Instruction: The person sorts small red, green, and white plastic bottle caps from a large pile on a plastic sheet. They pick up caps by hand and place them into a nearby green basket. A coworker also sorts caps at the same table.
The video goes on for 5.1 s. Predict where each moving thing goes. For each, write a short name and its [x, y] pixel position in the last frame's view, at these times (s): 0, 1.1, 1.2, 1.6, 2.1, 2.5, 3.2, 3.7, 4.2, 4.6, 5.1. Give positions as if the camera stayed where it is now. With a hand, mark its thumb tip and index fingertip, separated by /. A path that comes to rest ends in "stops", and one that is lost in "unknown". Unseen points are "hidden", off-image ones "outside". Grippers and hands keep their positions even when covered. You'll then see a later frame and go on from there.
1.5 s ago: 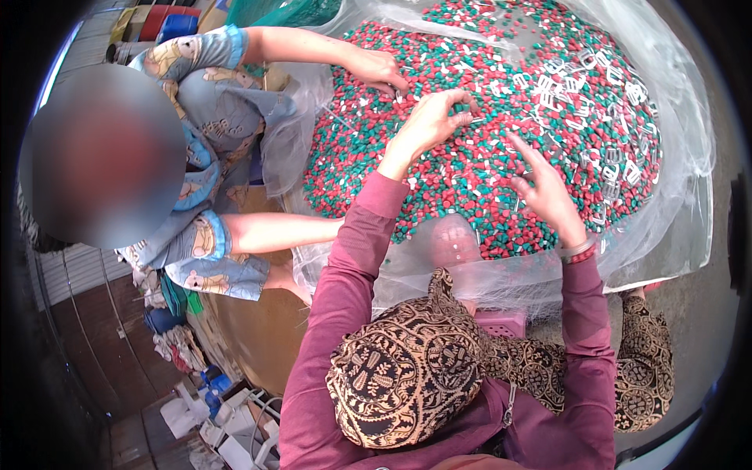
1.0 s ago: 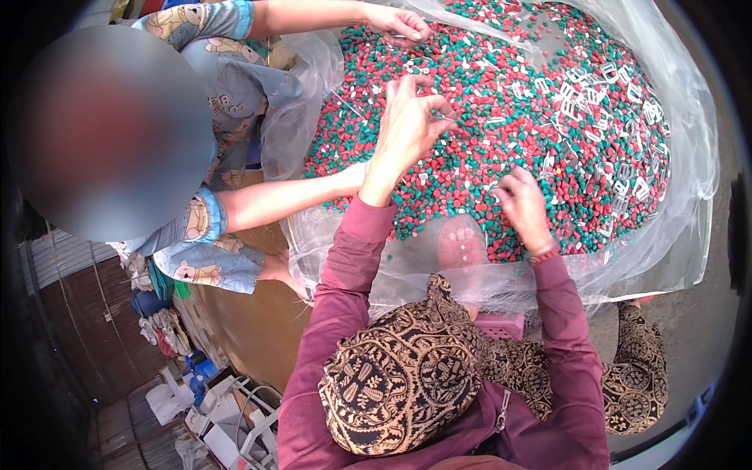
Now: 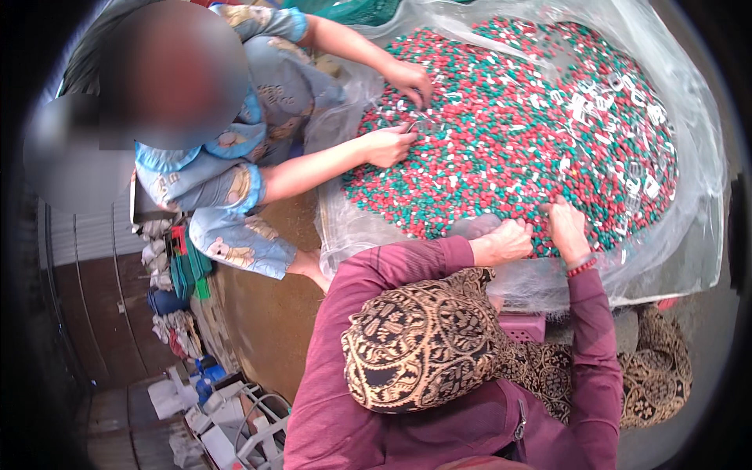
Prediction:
bunch of small silver metal pins: hidden hidden hidden [438, 175] [447, 170] [455, 165] hidden hidden hidden hidden hidden
left hand: [516, 249]/[511, 242] [446, 180]/[435, 184] [453, 184]/[442, 187] [438, 150]/[443, 166] [455, 182]/[445, 179] [458, 154]/[453, 163] [474, 150]/[472, 160] [468, 151]/[468, 161] [471, 150]/[472, 161] [499, 160]/[498, 172] [554, 206]/[551, 219]
right hand: [551, 217]/[547, 211] [522, 191]/[520, 192] [526, 191]/[525, 192] [581, 192]/[570, 181] [605, 172]/[590, 167] [732, 246]/[724, 238] [612, 403]/[619, 394] [640, 401]/[647, 396] [636, 406]/[638, 405] [660, 365]/[661, 361] [644, 309]/[645, 303]

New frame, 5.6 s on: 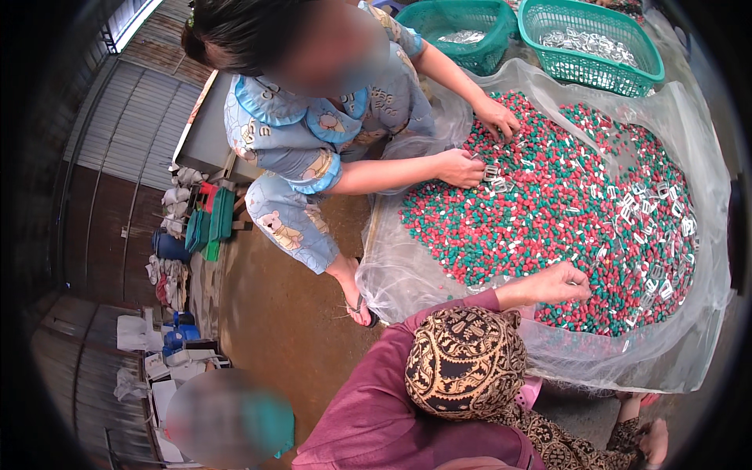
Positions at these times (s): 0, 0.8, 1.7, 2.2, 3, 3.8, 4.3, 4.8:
left hand: [586, 295]/[581, 303] [580, 316]/[576, 319] unknown
right hand: [633, 425]/[634, 421] [635, 418]/[636, 414] outside [628, 463]/[631, 461] [623, 304]/[626, 302] [604, 267]/[608, 267] [590, 293]/[598, 296] [647, 272]/[636, 292]

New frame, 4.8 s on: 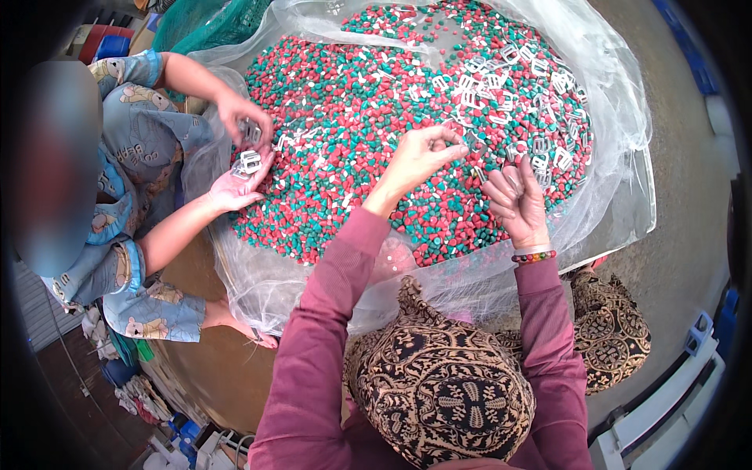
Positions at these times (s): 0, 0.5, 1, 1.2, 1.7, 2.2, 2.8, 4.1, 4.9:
silver metal buckle: hidden [465, 186] [454, 216] [465, 211] [456, 215] [488, 213] hidden hidden hidden
left hand: [461, 151]/[458, 145] [462, 179]/[457, 177] [447, 210]/[440, 208] [457, 215]/[449, 215] [459, 219]/[454, 213] [448, 221]/[443, 223] [475, 176]/[473, 171] [462, 199]/[459, 193] [447, 196]/[446, 186]
right hand: [526, 157]/[523, 186] [471, 181]/[463, 181] [466, 208]/[455, 205] [478, 203]/[468, 198] [461, 210]/[461, 213] [493, 200]/[492, 201] [516, 212]/[518, 208] [531, 233]/[543, 228] [528, 233]/[539, 235]

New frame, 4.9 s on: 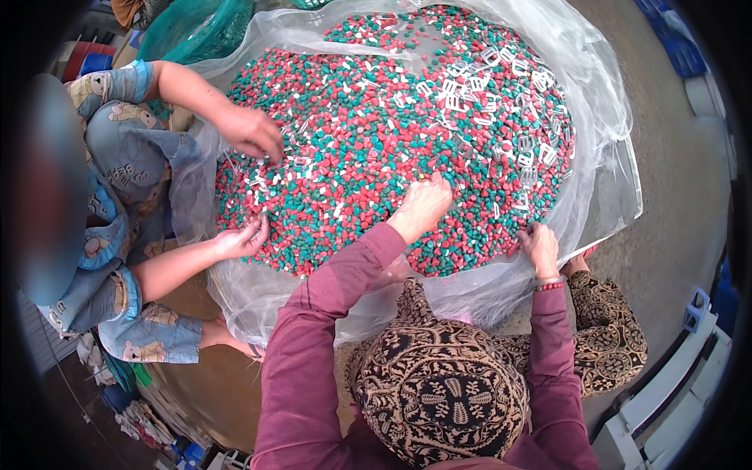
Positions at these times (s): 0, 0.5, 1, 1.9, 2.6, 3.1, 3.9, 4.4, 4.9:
bunch of small silver metal pins: hidden hidden [343, 194] hidden hidden hidden [464, 215] [470, 228] [467, 220]
left hand: [436, 199]/[435, 190] [427, 193]/[423, 184] [348, 171]/[356, 177] [418, 203]/[414, 190] [434, 209]/[424, 203] [473, 218]/[472, 206] [389, 183]/[375, 153] [346, 168]/[352, 150] [340, 169]/[317, 118]
right hand: [519, 231]/[529, 231] [512, 204]/[509, 213] [483, 209]/[480, 214] [474, 210]/[473, 221] [492, 196]/[481, 204] [474, 184]/[451, 177] [475, 185]/[463, 197] [459, 197]/[454, 210] [419, 213]/[421, 202]

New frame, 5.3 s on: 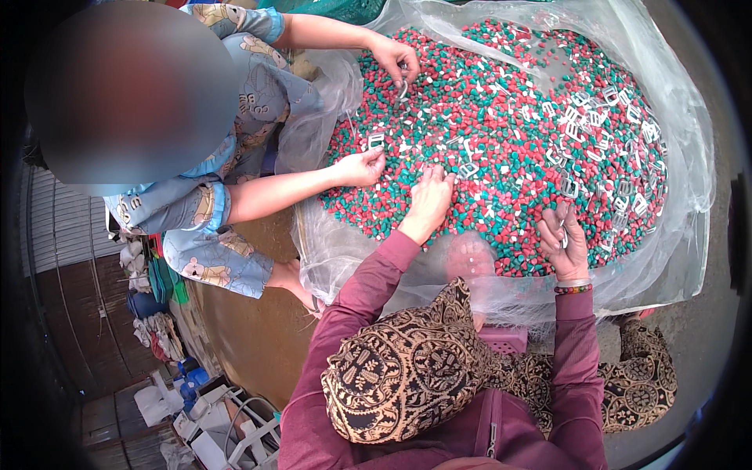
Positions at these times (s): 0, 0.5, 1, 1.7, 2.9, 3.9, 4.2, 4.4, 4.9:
bunch of small silver metal pins: [563, 235] [536, 242] [538, 243] [530, 245] [547, 244] [551, 237] [544, 235] [552, 229] [559, 234]
left hand: [449, 192]/[451, 178] [424, 163]/[421, 160] [441, 168]/[438, 164] [434, 131]/[432, 130] [540, 234]/[549, 222] [467, 161]/[462, 155] [535, 222]/[541, 212] [524, 220]/[531, 199] [443, 156]/[450, 146]
right hand: [570, 209]/[560, 221] [541, 208]/[535, 237] [540, 206]/[538, 229] [528, 219]/[516, 220] [567, 208]/[534, 207] [557, 212]/[549, 221] [551, 206]/[538, 200] [559, 203]/[549, 207] [565, 208]/[554, 210]

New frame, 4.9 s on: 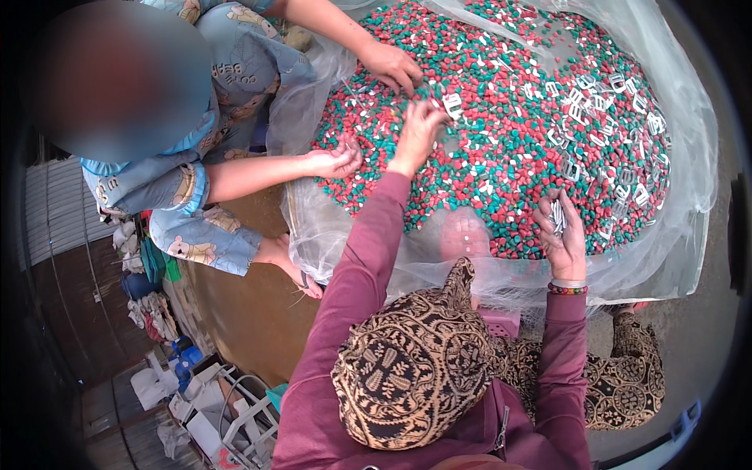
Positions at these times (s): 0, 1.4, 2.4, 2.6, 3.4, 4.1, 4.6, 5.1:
bunch of small silver metal pins: [558, 217] [547, 215] [562, 220] [566, 219] [559, 229] [529, 209] [566, 225] [563, 225]
left hand: [439, 129]/[446, 120] [444, 184]/[436, 179] [475, 162]/[477, 157] [423, 147]/[427, 141] [483, 154]/[481, 144] [434, 150]/[433, 147] [520, 94]/[523, 87] [555, 148]/[556, 139]
right hand: [565, 191]/[554, 192] [552, 191]/[542, 191] [573, 188]/[560, 204] [576, 189]/[564, 203] [570, 197]/[556, 212] [551, 180]/[522, 178] [577, 191]/[570, 211] [580, 198]/[567, 199]

